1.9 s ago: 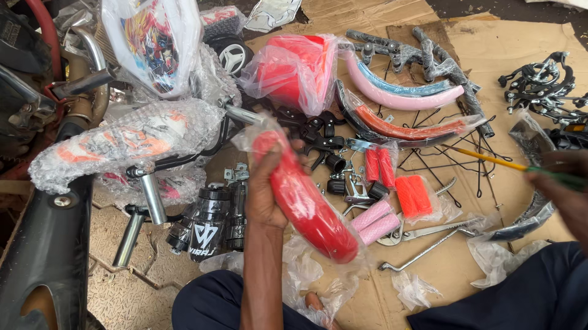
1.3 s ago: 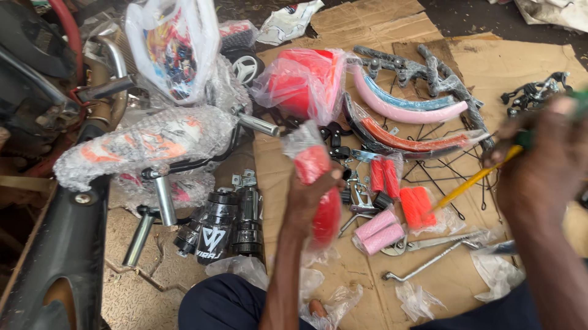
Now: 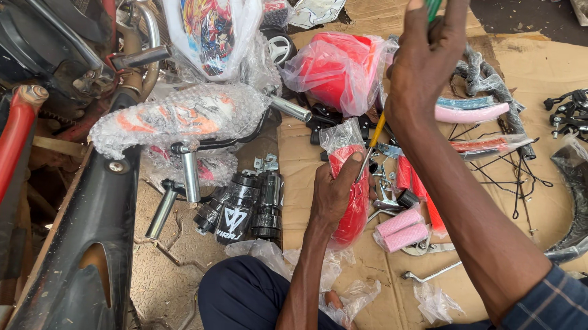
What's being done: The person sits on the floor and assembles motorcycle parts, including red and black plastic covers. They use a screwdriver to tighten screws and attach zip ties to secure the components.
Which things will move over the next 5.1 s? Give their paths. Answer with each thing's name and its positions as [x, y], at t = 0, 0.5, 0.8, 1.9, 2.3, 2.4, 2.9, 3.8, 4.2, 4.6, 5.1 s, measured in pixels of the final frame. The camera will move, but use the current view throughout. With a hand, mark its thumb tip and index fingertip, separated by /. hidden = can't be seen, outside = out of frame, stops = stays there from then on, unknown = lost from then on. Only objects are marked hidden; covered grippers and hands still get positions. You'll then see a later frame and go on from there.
red plastic mudguard in clear wrap: [352, 192] [359, 194] [363, 196] [346, 190] [344, 190] [345, 190] [344, 190] [344, 187] [340, 161] [325, 137] [321, 132]
screwdriver with green handle and yellow shaft: [393, 96] [389, 91] [380, 95] [422, 103] [433, 128] [419, 122] [437, 148] [440, 151] [502, 141] [381, 285] [381, 285]
pack of orange handlebar grips: [435, 216] [435, 216] [435, 216] [435, 216] [435, 216] [435, 216] [435, 216] [435, 216] [435, 216] [435, 216] [448, 202]
left hand: [356, 155]/[369, 168] [363, 156]/[373, 171] [367, 156]/[379, 173] [348, 145]/[355, 148] [346, 144]/[353, 153] [348, 142]/[355, 155] [345, 138]/[353, 147] [360, 177]/[363, 170] [358, 157]/[352, 144] [355, 146]/[346, 139] [352, 148]/[348, 138]
right hand: [413, 10]/outside [391, 25]/outside [374, 39]/outside [446, 67]/[515, 31] [470, 93]/[549, 74] [464, 81]/[538, 61] [487, 117]/[571, 117] [472, 132]/[541, 136] [485, 123]/[501, 114] [400, 265]/[383, 233] [443, 214]/[460, 192]

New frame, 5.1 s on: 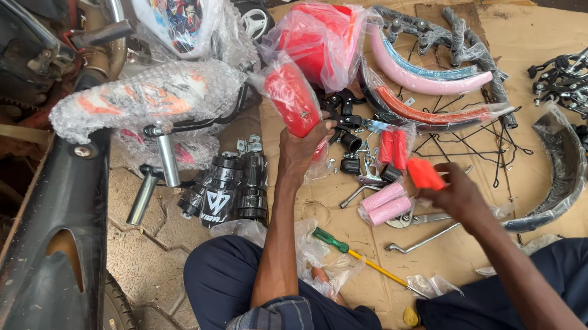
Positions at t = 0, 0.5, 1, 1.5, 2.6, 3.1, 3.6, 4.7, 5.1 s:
red plastic mudguard in clear wrap: [299, 108] [303, 104] [305, 102] [309, 101] [326, 103] [317, 99] [277, 112] [316, 100] [325, 107]
pack of orange handlebar grips: [426, 175] [447, 156] stops
silver groove-joint pliers: [424, 218] [424, 218] [434, 230] [450, 155] [334, 183] [321, 175] [367, 213] [359, 226] [359, 226]
left hand: [330, 123]/[327, 114] [332, 123]/[331, 123] [333, 125]/[335, 115] [339, 124]/[337, 109] [345, 132]/[340, 132] [338, 129]/[337, 126] [291, 102]/[296, 95] [328, 138]/[278, 100] [345, 145]/[295, 103]
right hand: [423, 188]/[440, 167] [432, 220]/[428, 184] [436, 229]/[437, 219] [495, 119]/[443, 119] [367, 180]/[370, 193] [341, 178]/[335, 188] [380, 223]/[383, 196] [329, 85]/[320, 69] [330, 120]/[327, 107]

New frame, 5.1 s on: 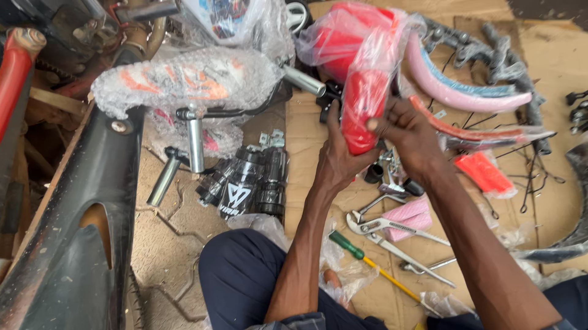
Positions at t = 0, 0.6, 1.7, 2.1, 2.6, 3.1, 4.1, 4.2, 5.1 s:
red plastic mudguard in clear wrap: [364, 110] [363, 97] [348, 121] [340, 122] [312, 134] [293, 131] [361, 128] [359, 128] [352, 126]
left hand: [379, 151]/[332, 103] [380, 140]/[338, 101] [351, 111]/[348, 104] [357, 124]/[353, 106] [328, 115]/[326, 115] [312, 121]/[306, 108] [390, 138]/[382, 127] [388, 137]/[381, 127] [377, 134]/[374, 126]
right hand: [369, 124]/[366, 110] [355, 131]/[377, 119] [354, 153]/[357, 134] [372, 150]/[374, 142] [375, 165]/[374, 162] [347, 165]/[336, 158] [394, 144]/[392, 135] [393, 143]/[390, 135] [389, 137]/[378, 127]

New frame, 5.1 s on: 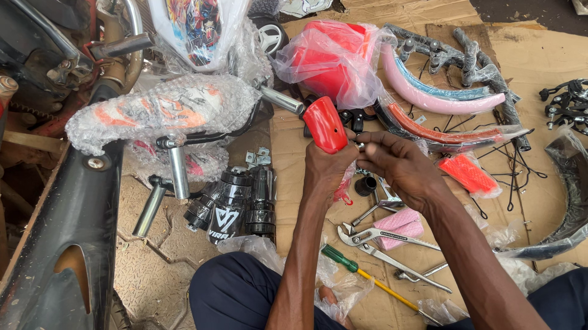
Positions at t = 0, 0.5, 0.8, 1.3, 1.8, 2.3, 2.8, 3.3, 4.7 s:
red plastic mudguard in clear wrap: [331, 140] [331, 140] [335, 138] [350, 142] [356, 145] [366, 134] [314, 160] [341, 172] [357, 195]
small silver bolt: [360, 146] [359, 146] [368, 141] [362, 130] hidden hidden hidden [335, 127] [366, 158]
left hand: [356, 146]/[353, 138] [357, 146]/[352, 138] [361, 144]/[354, 140] [371, 151]/[368, 156] [374, 158]/[356, 137] [358, 157]/[355, 118] [303, 125]/[295, 108] [334, 139]/[335, 128] [364, 172]/[366, 152]
right hand: [368, 149]/[357, 139] [367, 150]/[360, 141] [378, 142]/[380, 141] [370, 134]/[366, 127] [370, 132]/[370, 122] [367, 125]/[367, 122] [406, 169]/[403, 160] [520, 159]/[533, 153] [439, 146]/[435, 144]

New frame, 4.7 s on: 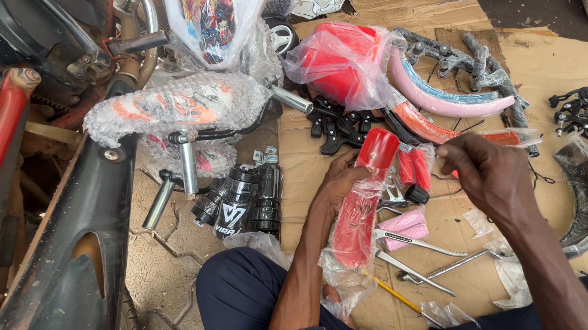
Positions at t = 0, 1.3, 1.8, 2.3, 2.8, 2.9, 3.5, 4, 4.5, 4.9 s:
small silver bolt: [372, 160] [369, 164] [370, 170] [373, 173] hidden hidden hidden hidden [373, 168] [370, 170]
black wire mudguard stay: hidden [387, 175] [386, 183] stops
left hand: [369, 174]/[372, 154] [363, 163]/[361, 175] [364, 170]/[361, 177] [368, 172]/[367, 177] [367, 173]/[369, 174] [367, 172]/[368, 175] [367, 174]/[369, 175] [368, 174]/[370, 173] stops
right hand: [447, 150]/[443, 148] [412, 177]/[400, 179] [428, 159]/[420, 145] [383, 171]/[379, 163] [379, 180]/[372, 170] [379, 179]/[373, 170] [378, 178]/[377, 172] [376, 177]/[374, 170] [376, 178]/[381, 170] [375, 179]/[375, 167]

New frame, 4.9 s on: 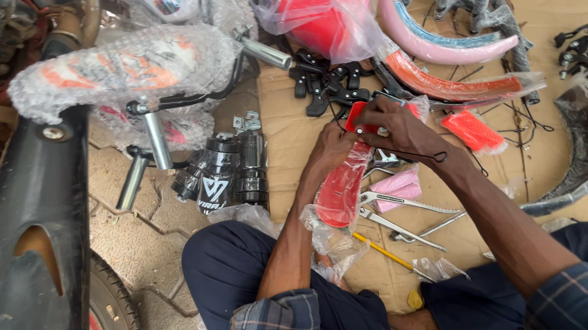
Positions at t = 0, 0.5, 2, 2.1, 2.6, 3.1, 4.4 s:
black wire mudguard stay: [379, 148] [372, 147] [359, 160] [360, 158] [366, 149] [373, 139] [370, 143]
right hand: [363, 141]/[363, 127] [361, 139]/[362, 127] [357, 193]/[359, 101] [344, 181]/[364, 89] [370, 145]/[352, 105] [371, 156]/[344, 107] [359, 134]/[355, 123]

